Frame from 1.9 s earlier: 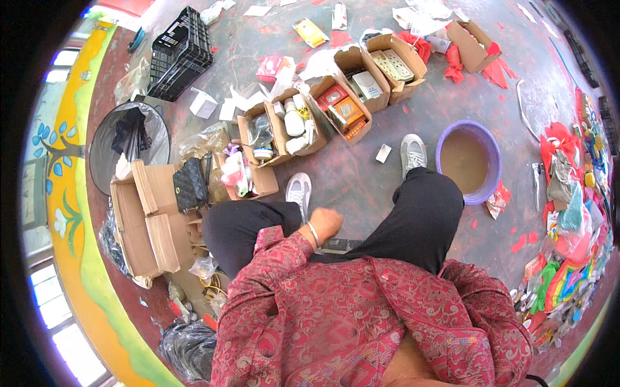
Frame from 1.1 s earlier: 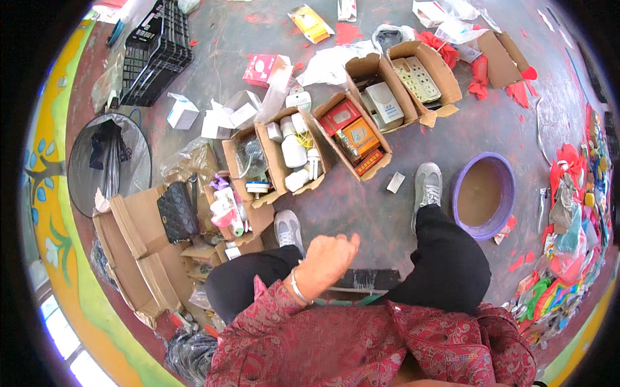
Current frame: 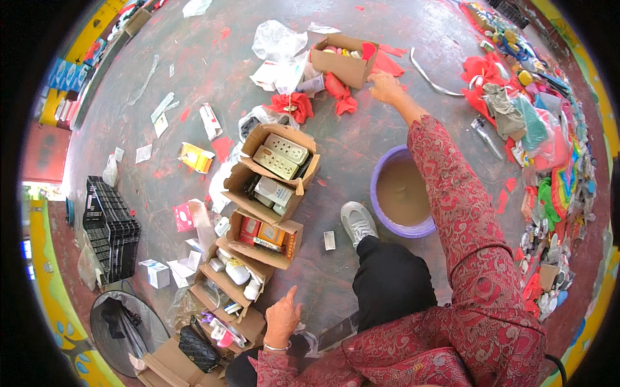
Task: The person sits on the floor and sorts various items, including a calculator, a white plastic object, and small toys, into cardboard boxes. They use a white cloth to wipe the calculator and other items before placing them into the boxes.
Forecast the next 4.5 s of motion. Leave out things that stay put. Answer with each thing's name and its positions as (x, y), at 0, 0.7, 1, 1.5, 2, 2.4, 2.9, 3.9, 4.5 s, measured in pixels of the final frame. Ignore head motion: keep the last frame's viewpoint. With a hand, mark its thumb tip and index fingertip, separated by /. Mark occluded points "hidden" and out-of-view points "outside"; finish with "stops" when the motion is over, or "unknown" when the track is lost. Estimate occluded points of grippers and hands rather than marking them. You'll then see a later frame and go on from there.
brown cardboard box with torn flaps: (343, 60) (345, 57) (345, 60) (355, 89) (345, 144) (342, 147) (342, 147) (347, 140) (340, 149)
red plastic comb: (368, 50) (368, 50) (366, 60) (368, 90) (354, 160) (355, 158) (382, 151) (281, 277) (276, 283)
yellow ridged round toy: hidden hidden (348, 60) (356, 89) (346, 153) (348, 151) (348, 151) hidden (342, 154)
pink pig toy: hidden hidden (331, 54) (347, 75) (337, 133) stops
beige round toy: hidden hidden (327, 61) (337, 81) (327, 140) (328, 138) (328, 138) hidden (324, 136)
left hand: (300, 307)/(293, 289) (278, 326)/(272, 314) (285, 328)/(278, 316) (290, 324)/(284, 313) (304, 313)/(301, 300) (306, 313)/(303, 299) (306, 314)/(304, 301) (270, 282)/(284, 284) (268, 287)/(282, 291)
right hand: (374, 89)/(371, 82) (364, 81)/(363, 72) (359, 82)/(358, 79) (345, 107)/(344, 109) (339, 186)/(338, 183) (352, 157)/(361, 148) (392, 142)/(393, 144) (325, 151)/(326, 151) (346, 131)/(350, 124)

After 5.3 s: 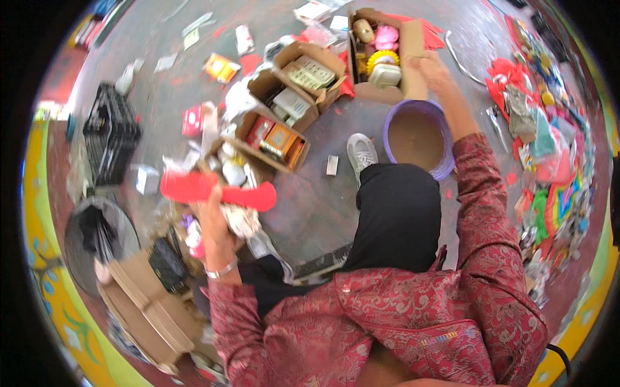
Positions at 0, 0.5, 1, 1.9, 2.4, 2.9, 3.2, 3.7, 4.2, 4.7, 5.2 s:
brown cardboard box with torn flaps: (386, 56) (310, 121) (292, 109) (306, 44) (293, 70) (282, 84) (291, 80) (286, 70) (282, 74) (217, 119) (184, 142)
red plastic comb: (218, 192) (158, 319) (209, 249) (204, 248) (222, 200) (235, 192) (232, 206) (229, 213) stops
crumpled white cloth: (242, 221) (212, 224) (248, 209) (241, 207) (247, 186) (244, 185) (227, 188) (164, 193) (221, 180) (227, 222) (227, 222)
yellow ridged round toy: (383, 61) (321, 127) (324, 152) (328, 190) stops
pink pig toy: (386, 38) (303, 102) (323, 106) (353, 112) stops
beige round toy: (363, 30) (275, 121) (287, 134) (306, 156) stops
white ribbed plastic object: (385, 75) (333, 142) (312, 146) (277, 153) stops
left hand: (217, 184)/(233, 185) (191, 190)/(202, 187) (242, 184)/(246, 185) (224, 187)/(224, 178) (234, 180)/(239, 177) (231, 170)/(239, 169) (204, 180)/(216, 173) (159, 202)/(161, 195) (211, 188)/(211, 189) (204, 178)/(188, 146) (175, 182)/(171, 166)
right hand: (411, 61)/(409, 61) (339, 110)/(339, 108) (311, 96)/(315, 99) (345, 33)/(341, 31) (330, 58)/(337, 49) (319, 66)/(325, 59) (323, 62)/(330, 54) (323, 45)/(331, 36) (309, 49)/(317, 41) (258, 95)/(255, 74) (226, 198)/(212, 162)

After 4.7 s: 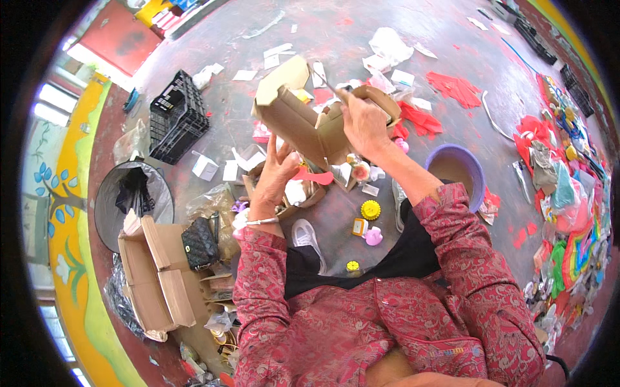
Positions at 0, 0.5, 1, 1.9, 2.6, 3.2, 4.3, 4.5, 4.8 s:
brown cardboard box with torn flaps: (310, 118) (284, 124) (293, 133) (308, 139) (307, 166) (307, 175) (324, 176) (332, 181) (328, 176)
left hand: (293, 152)/(279, 133) (261, 154)/(257, 145) (248, 163)/(250, 150) (318, 175)/(271, 137) (288, 178)/(272, 145) (293, 177)/(267, 145) (301, 184)/(290, 144) (315, 175)/(289, 144) (306, 153)/(288, 135)
right hand: (345, 108)/(344, 94) (314, 161)/(311, 135) (340, 111)/(348, 94) (310, 137)/(315, 138) (309, 143)/(301, 145) (311, 141)/(307, 96) (330, 128)/(335, 126) (316, 133)/(323, 131) (325, 113)/(331, 116)

